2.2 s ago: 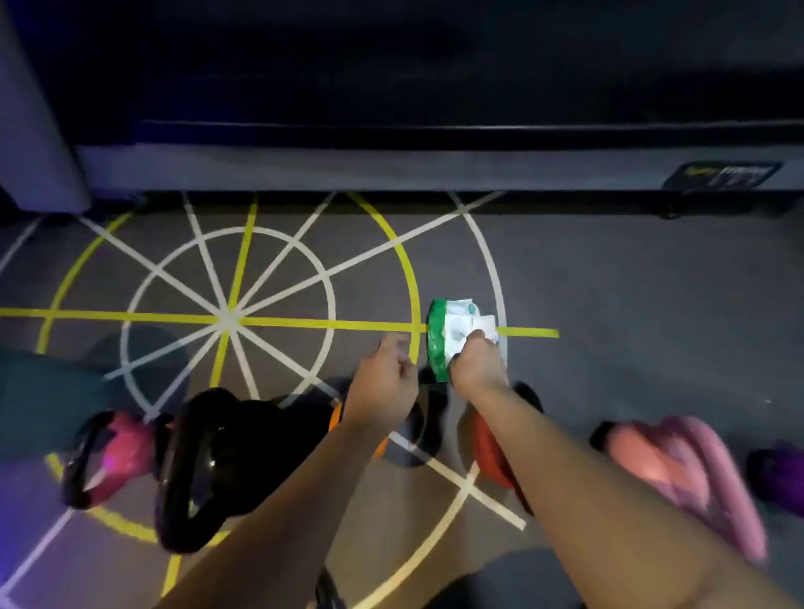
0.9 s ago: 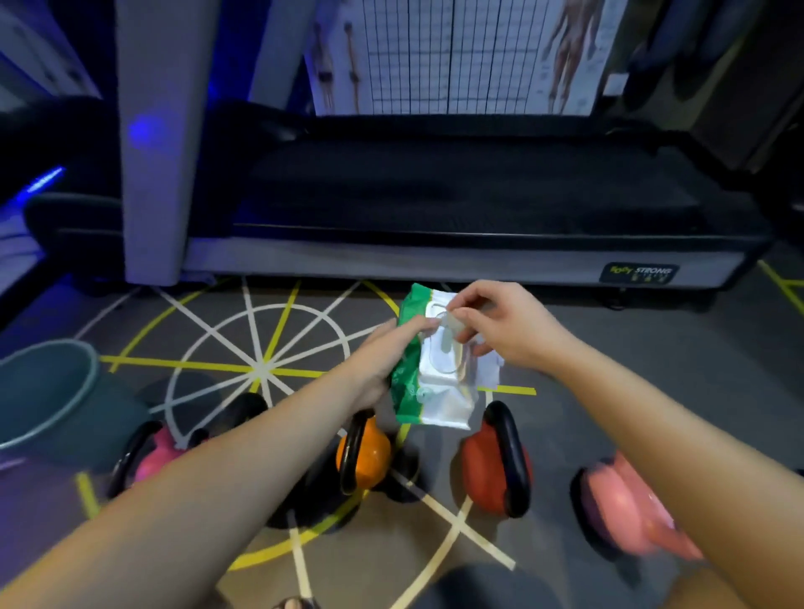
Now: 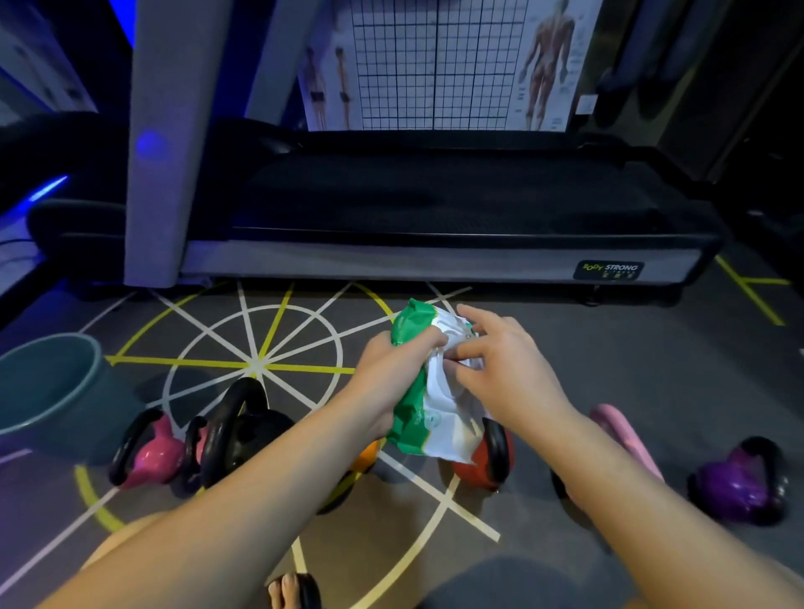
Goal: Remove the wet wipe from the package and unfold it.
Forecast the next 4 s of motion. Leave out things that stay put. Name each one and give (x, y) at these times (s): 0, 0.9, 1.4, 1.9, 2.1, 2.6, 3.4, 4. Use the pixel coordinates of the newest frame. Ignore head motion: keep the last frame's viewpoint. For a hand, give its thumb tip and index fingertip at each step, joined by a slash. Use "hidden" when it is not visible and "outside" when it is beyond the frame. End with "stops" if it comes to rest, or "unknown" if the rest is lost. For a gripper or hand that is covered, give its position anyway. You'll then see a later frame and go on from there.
green and white wet wipe package: (433, 383) (430, 386) (436, 366) (432, 353) (444, 355) (435, 342) (436, 357) (427, 343)
white wet wipe: hidden hidden hidden (476, 317) (489, 314) (476, 319) (468, 340) (501, 306)
left hand: (449, 343)/(443, 347) (445, 329)/(450, 350) (445, 319)/(465, 341) (427, 316)/(445, 330) (438, 321)/(448, 331) (433, 303)/(442, 306) (457, 307)/(471, 322) (418, 308)/(439, 321)
right hand: (444, 363)/(436, 366) (446, 355)/(449, 364) (478, 321)/(473, 331) (503, 298)/(497, 309) (519, 283)/(510, 299) (489, 323)/(485, 317) (470, 339)/(465, 344) (533, 288)/(534, 297)

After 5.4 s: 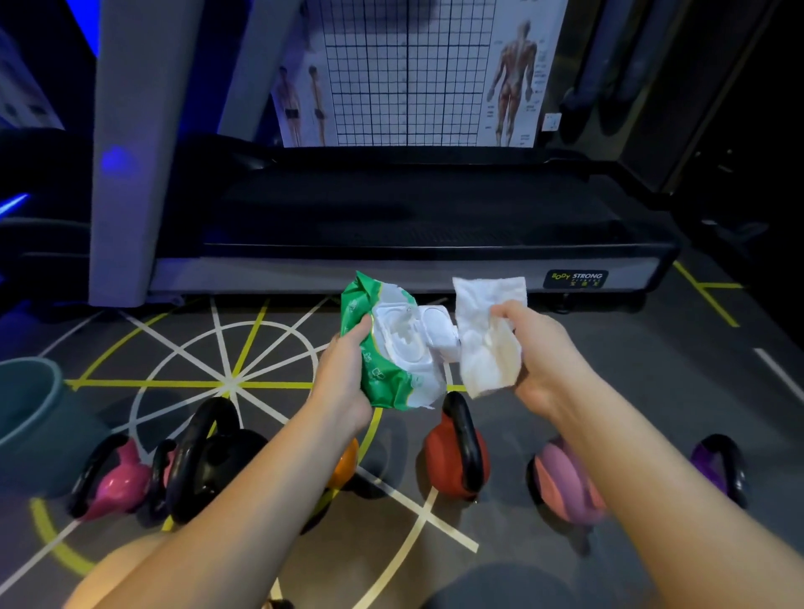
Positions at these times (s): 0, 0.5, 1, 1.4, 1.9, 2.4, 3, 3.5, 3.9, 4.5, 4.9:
green and white wet wipe package: (394, 344) (351, 355) (326, 336) (370, 335) (392, 363) (387, 379) (388, 340) (376, 346) (407, 366) (406, 373) (406, 373)
white wet wipe: (487, 334) (430, 349) (411, 344) (437, 313) (403, 337) (527, 280) (466, 380) (483, 362) (467, 382) (551, 372) (395, 350)
left hand: (378, 317)/(384, 320) (337, 337)/(338, 340) (301, 325)/(306, 325) (339, 314)/(316, 293) (415, 308)/(388, 357) (391, 339)/(367, 374) (389, 316)/(362, 313) (380, 339)/(344, 320) (409, 357)/(368, 358) (536, 351)/(544, 373) (380, 323)/(387, 346)
right hand: (490, 317)/(484, 321) (425, 330)/(429, 337) (404, 321)/(405, 329) (426, 292)/(439, 307) (397, 311)/(386, 321) (555, 257)/(540, 257) (413, 323)/(419, 338) (457, 322)/(467, 338) (461, 360)/(468, 355) (563, 370)/(551, 363) (400, 335)/(396, 341)

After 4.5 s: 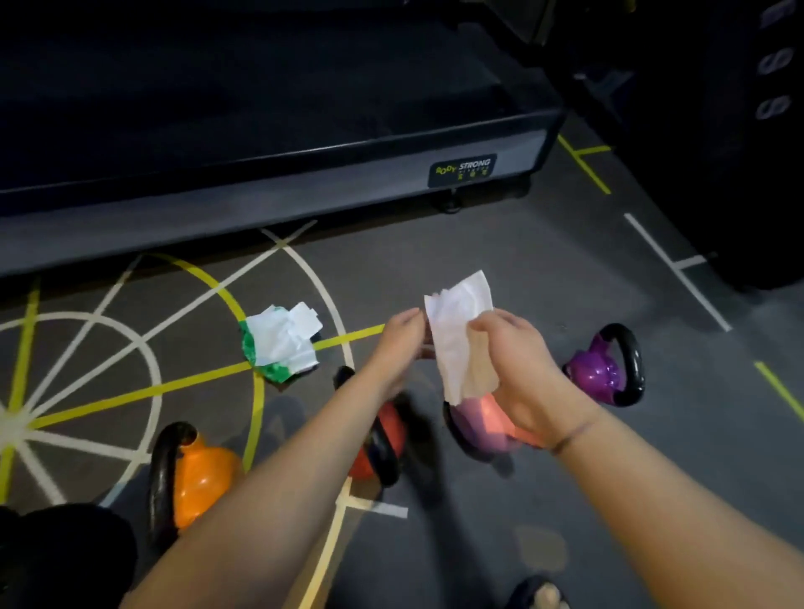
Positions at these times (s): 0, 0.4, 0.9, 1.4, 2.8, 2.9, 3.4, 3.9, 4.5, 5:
white wet wipe: (460, 337) (210, 386) outside (283, 437) (597, 526) (591, 544) (671, 519) (634, 516) outside (717, 496)
left hand: (436, 300)/(449, 322) (155, 359)/(194, 382) outside (248, 416)/(238, 401) (609, 490)/(587, 490) (620, 513)/(580, 508) (736, 505)/(646, 499) (613, 458)/(604, 473) (782, 466)/outside (685, 478)/(800, 479)
right hand: (475, 331)/(458, 323) (214, 355)/(210, 368) outside (314, 354)/(299, 379) (643, 407)/(595, 408) (624, 454)/(585, 450) (788, 360)/(729, 397) (711, 464)/(707, 447) outside (780, 477)/(775, 435)

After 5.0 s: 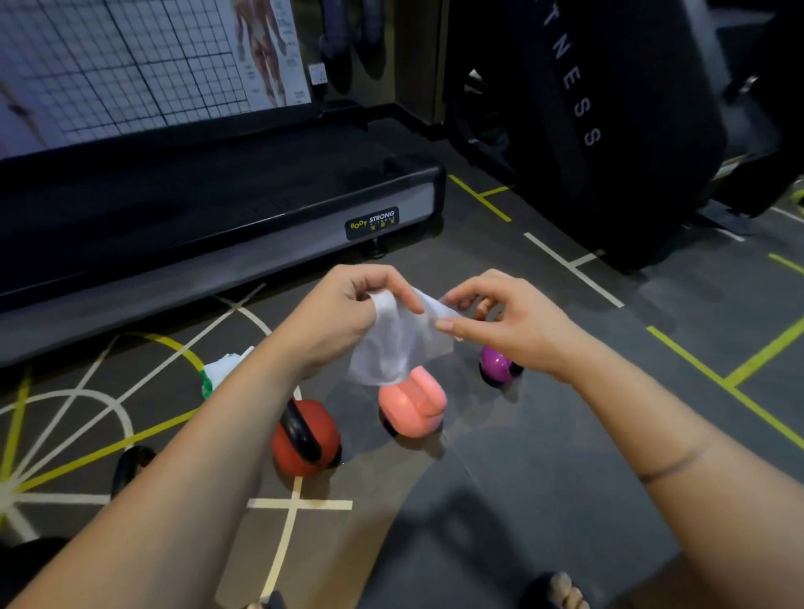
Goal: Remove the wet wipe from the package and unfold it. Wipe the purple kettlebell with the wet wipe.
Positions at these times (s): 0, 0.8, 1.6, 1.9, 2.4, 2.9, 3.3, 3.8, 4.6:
white wet wipe: (398, 337) (417, 361) (397, 322) (407, 330) (511, 373) (557, 319) (528, 333) (557, 334) (555, 359)
purple kettlebell with black handle: (500, 364) (500, 364) (500, 364) (500, 364) (500, 364) (500, 364) (500, 364) (510, 325) (517, 334)
left hand: (356, 320)/(417, 310) (421, 342)/(399, 310) (361, 314)/(374, 309) (391, 305)/(381, 299) (439, 325)/(438, 321) (506, 294)/(503, 295) (487, 315)/(487, 315) (497, 320)/(510, 306) (501, 332)/(503, 319)
right hand: (440, 324)/(444, 305) (416, 310)/(421, 313) (436, 313)/(421, 305) (446, 284)/(435, 303) (508, 365)/(516, 383) (567, 308)/(557, 319) (539, 327)/(524, 328) (566, 336)/(558, 328) (565, 363)/(557, 351)

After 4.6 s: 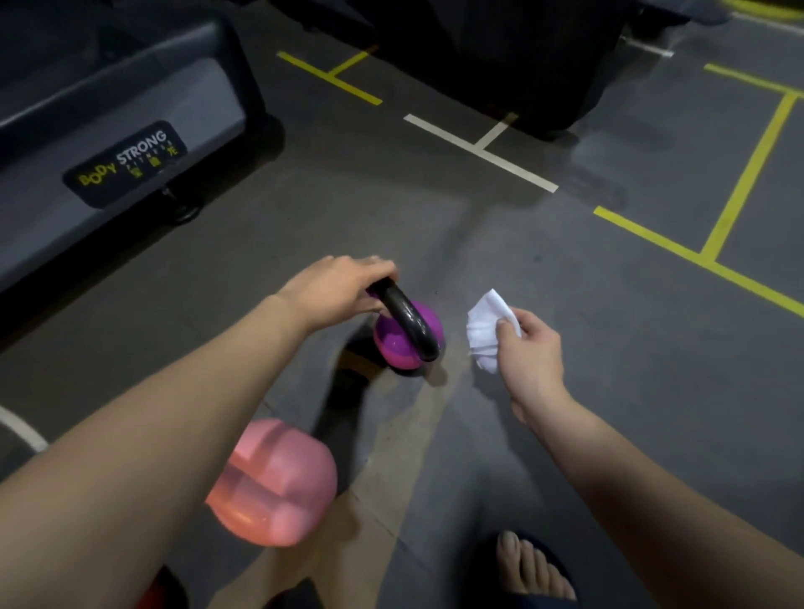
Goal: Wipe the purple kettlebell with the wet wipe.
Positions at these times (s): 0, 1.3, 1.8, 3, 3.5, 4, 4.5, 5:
white wet wipe: (490, 329) (425, 280) (458, 287) (460, 274) (447, 285) (450, 278) (428, 287) (432, 286)
purple kettlebell with black handle: (407, 329) (381, 277) (399, 272) (407, 287) (387, 288) (387, 294) (380, 298) (376, 298)
left hand: (391, 308)/(389, 281) (380, 290)/(369, 278) (414, 279)/(400, 268) (419, 286)/(406, 271) (387, 297)/(379, 256) (376, 299)/(376, 278) stops
right hand: (507, 330)/(489, 314) (438, 295)/(416, 248) (455, 322)/(451, 263) (461, 321)/(456, 259) (463, 331)/(446, 265) (467, 327)/(441, 269) (449, 324)/(435, 270) (454, 328)/(440, 270)

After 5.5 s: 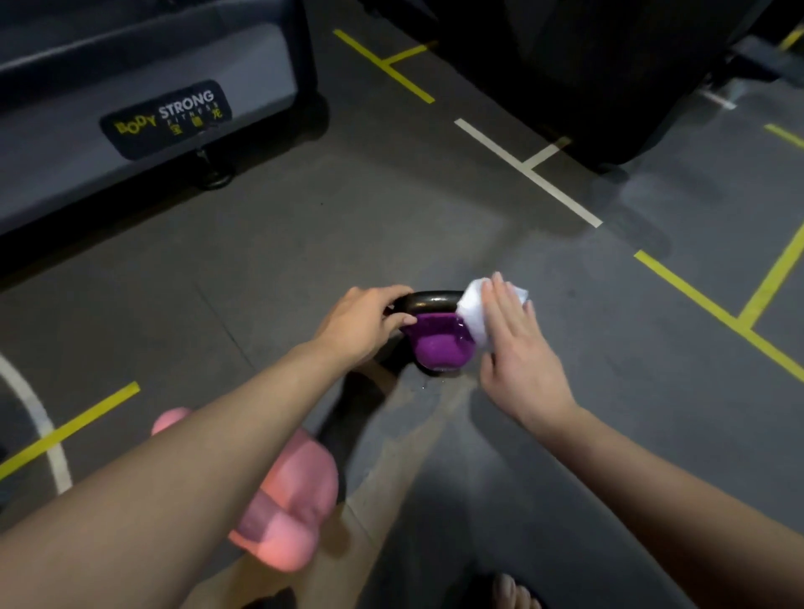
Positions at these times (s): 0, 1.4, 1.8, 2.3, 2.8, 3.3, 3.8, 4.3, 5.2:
white wet wipe: (480, 309) (414, 311) (429, 279) (464, 261) (494, 293) (496, 285) (500, 286) (499, 289) (499, 282)
purple kettlebell with black handle: (438, 333) (438, 344) (456, 326) (456, 320) (457, 325) (450, 320) stops
left hand: (410, 316)/(415, 297) (394, 334)/(390, 321) (473, 375)/(434, 319) (441, 345)/(445, 316) (454, 318)/(444, 322) (422, 320)/(429, 320) (423, 319)/(430, 319) (422, 323)/(426, 323) (428, 331)/(424, 329)
right hand: (499, 357)/(490, 287) (417, 307)/(412, 297) (438, 269)/(452, 265) (478, 256)/(478, 265) (495, 307)/(491, 285) (485, 312)/(490, 274) (491, 327)/(493, 271) (502, 323)/(506, 292) (489, 340)/(499, 263)

